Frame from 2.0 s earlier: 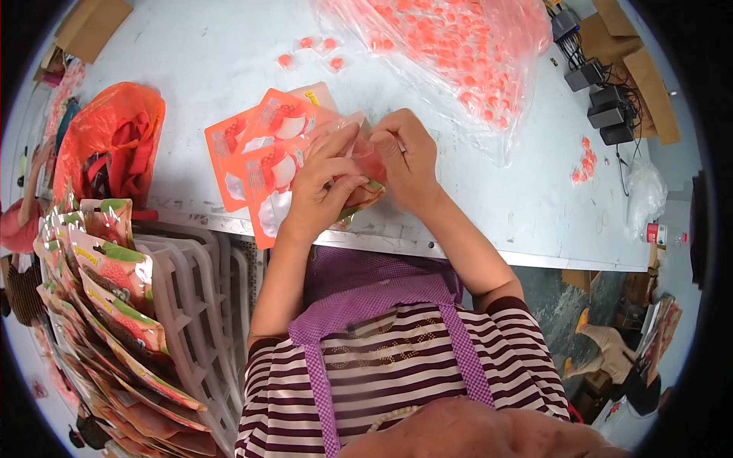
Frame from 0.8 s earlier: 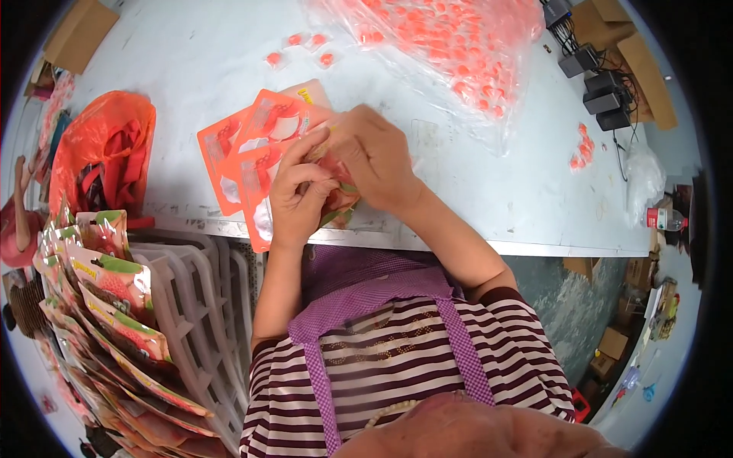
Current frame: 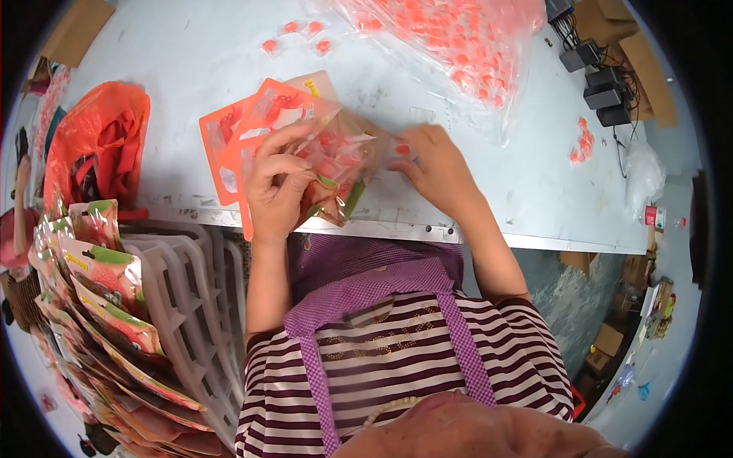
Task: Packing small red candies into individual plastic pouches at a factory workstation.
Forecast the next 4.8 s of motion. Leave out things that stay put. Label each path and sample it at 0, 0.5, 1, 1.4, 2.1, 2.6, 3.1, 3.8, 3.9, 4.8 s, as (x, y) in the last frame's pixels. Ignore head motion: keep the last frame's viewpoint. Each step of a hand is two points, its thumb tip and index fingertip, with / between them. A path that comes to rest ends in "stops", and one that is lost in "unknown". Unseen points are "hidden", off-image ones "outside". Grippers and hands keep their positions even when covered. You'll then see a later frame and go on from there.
pink lychee candy pouch: (318, 167) (317, 181) (311, 205) (283, 236) (276, 192) (294, 212) (294, 241) (309, 312) (298, 310) hidden
left hand: (312, 170)/(306, 167) (325, 173)/(322, 172) (305, 221)/(298, 225) (217, 271)/(220, 230) (247, 210)/(236, 194) (271, 230)/(255, 217) (297, 260)/(279, 246) (307, 318)/(288, 304) (305, 335)/(285, 315) unknown
right hand: (399, 159)/(401, 140) (355, 192)/(352, 169) (357, 255)/(355, 209) (329, 203)/(313, 155) (336, 132)/(355, 122) (322, 184)/(319, 166) (336, 200)/(323, 186) (342, 265)/(327, 278) (349, 262)/(328, 272) (356, 191)/(327, 169)

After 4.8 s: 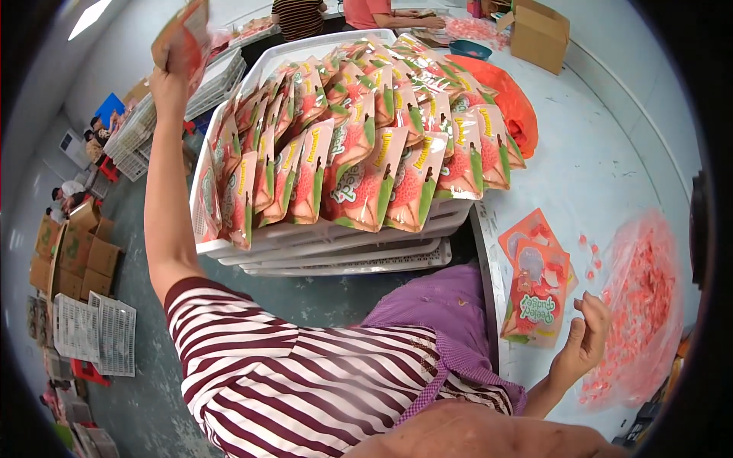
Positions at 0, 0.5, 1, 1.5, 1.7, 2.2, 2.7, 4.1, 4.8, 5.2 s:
pink lychee candy pouch: (183, 44) (243, 97) (238, 98) hidden hidden hidden hidden hidden hidden hidden
pink lychee candy pouch: (537, 294) (537, 294) (537, 294) (533, 294) (538, 301) (529, 275) (539, 287) stops
large clear bag of red candies: (632, 309) (632, 309) (632, 309) (632, 309) (632, 309) (632, 309) (632, 309) (628, 335) (621, 344) (621, 344)
left hand: (173, 52)/(169, 41) (221, 104)/(223, 95) (232, 110)/(230, 99) (335, 286)/(370, 245) (475, 321)/(508, 298) (514, 236)/(514, 233) (520, 273)/(529, 246) (535, 288)/(533, 284) stops
right hand: (578, 318)/(582, 303) (559, 298)/(559, 290) (564, 310)/(568, 298) (518, 321)/(544, 296) (528, 320)/(556, 297) (552, 312)/(575, 300) (539, 308)/(533, 312) (595, 369)/(602, 375) (575, 371)/(582, 365) (513, 351)/(535, 337)

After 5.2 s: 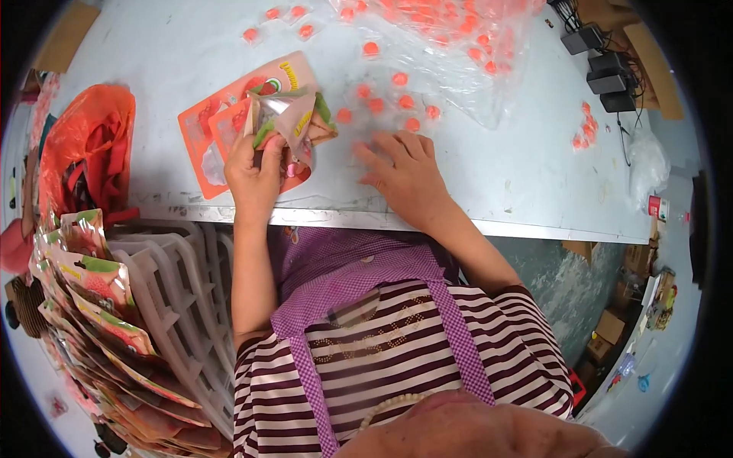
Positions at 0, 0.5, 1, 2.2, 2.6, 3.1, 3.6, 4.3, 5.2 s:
handful of wrapped red candies: (387, 105) (372, 106) (387, 116) (364, 111) (354, 126) (376, 132) stops
right hand: (369, 182)/(359, 152) (373, 148)/(380, 110) (426, 149)/(423, 127) (386, 100)/(379, 72) (359, 122)/(344, 97) (459, 74)/(459, 60) (481, 78)/(471, 68) (454, 62)/(453, 52) (480, 70)/(481, 59)

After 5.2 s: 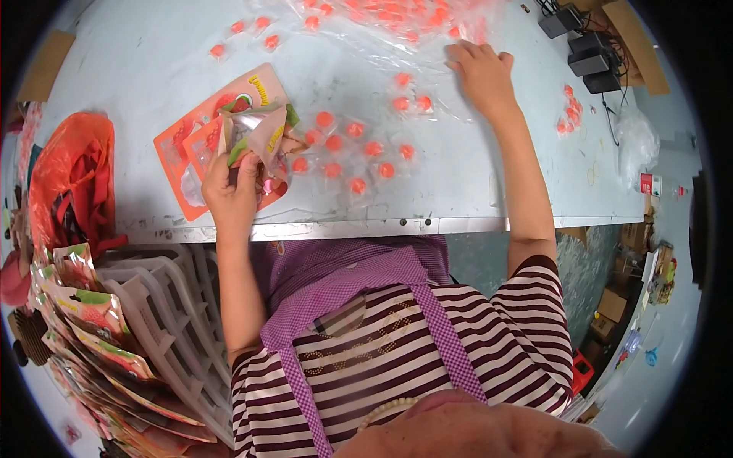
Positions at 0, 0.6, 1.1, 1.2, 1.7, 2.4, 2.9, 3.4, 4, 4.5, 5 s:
pink lychee candy pouch: (252, 140) (252, 139) (250, 140) (252, 142) (255, 141) (254, 142) (269, 138) (223, 132) (247, 113) (286, 113) (291, 126)
handful of wrapped red candies: (349, 140) (349, 140) (349, 140) (349, 140) (349, 140) (349, 140) (349, 140) (353, 133) (362, 134) (389, 90) (330, 76)
large clear bag of red candies: (407, 18) (405, 19) outside stops
left hand: (250, 156)/(248, 155) (250, 156)/(248, 156) (250, 156)/(248, 156) (251, 154)/(249, 155) (253, 155)/(251, 153) (259, 154)/(252, 153) (261, 152)/(255, 149) (222, 135)/(221, 133) (250, 143)/(235, 129) (298, 135)/(284, 122) (309, 121)/(302, 112)
right hand: (455, 61)/(455, 50) (491, 81)/(484, 71) (415, 97)/(409, 71) (388, 107)/(382, 77) (289, 52)/(287, 24) (260, 69)/(253, 60) (356, 83)/(343, 74) (363, 136)/(341, 106) (357, 152)/(352, 131) (356, 90)/(369, 85) (317, 75)/(328, 69)

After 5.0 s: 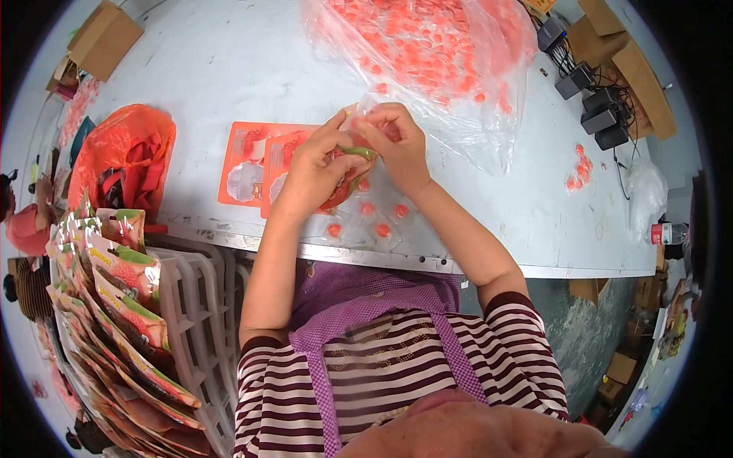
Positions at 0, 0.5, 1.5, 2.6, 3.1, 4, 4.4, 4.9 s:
pink lychee candy pouch: (338, 164) (340, 161) (324, 152) (319, 142) (267, 203) (223, 192) (259, 186) (309, 183)
handful of wrapped red candies: (376, 126) (371, 134) (330, 144) hidden hidden hidden hidden hidden
small handful of wrapped red candies: (369, 215) (369, 215) (369, 215) (369, 215) (369, 215) (371, 204) (380, 195) (400, 156)
left hand: (353, 162)/(349, 154) (343, 165)/(342, 159) (323, 174)/(318, 170) (242, 172)/(234, 154) (251, 169)/(242, 152) (179, 197)/(173, 200) (224, 197)/(225, 202) (298, 205)/(308, 194)
right hand: (364, 125)/(373, 121) (359, 142)/(360, 136) (319, 109)/(319, 113) (224, 191)/(233, 153) (271, 206)/(271, 185) (333, 251)/(319, 219) (368, 243)/(368, 221) (394, 151)/(393, 139)

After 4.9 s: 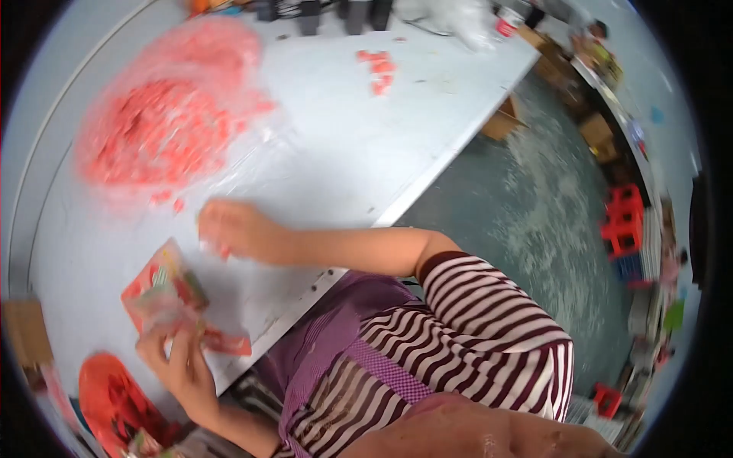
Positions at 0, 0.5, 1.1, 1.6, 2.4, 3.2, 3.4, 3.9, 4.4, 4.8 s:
pink lychee candy pouch: (183, 321) (213, 301) (219, 334) (234, 371) (283, 362) (267, 287) (267, 304) (219, 273) (211, 217) (199, 219)
small handful of wrapped red candies: (215, 243) (178, 265) (201, 296) (244, 355) hidden hidden hidden hidden hidden hidden
left hand: (193, 338)/(188, 329) (215, 304)/(212, 298) (226, 309)/(210, 309) (268, 364)/(257, 364) (317, 382)/(307, 382) (245, 327)/(238, 309) (246, 329)/(248, 315) (160, 304)/(171, 288) (188, 259)/(177, 261) (195, 266)/(184, 247)
right hand: (205, 247)/(204, 234) (180, 248)/(174, 249) (192, 304)/(207, 289) (261, 410)/(213, 354) (354, 343)/(331, 339) (326, 277)/(303, 253) (311, 277)/(296, 269) (236, 249)/(240, 240) (222, 211)/(226, 199) (224, 232)/(216, 212)

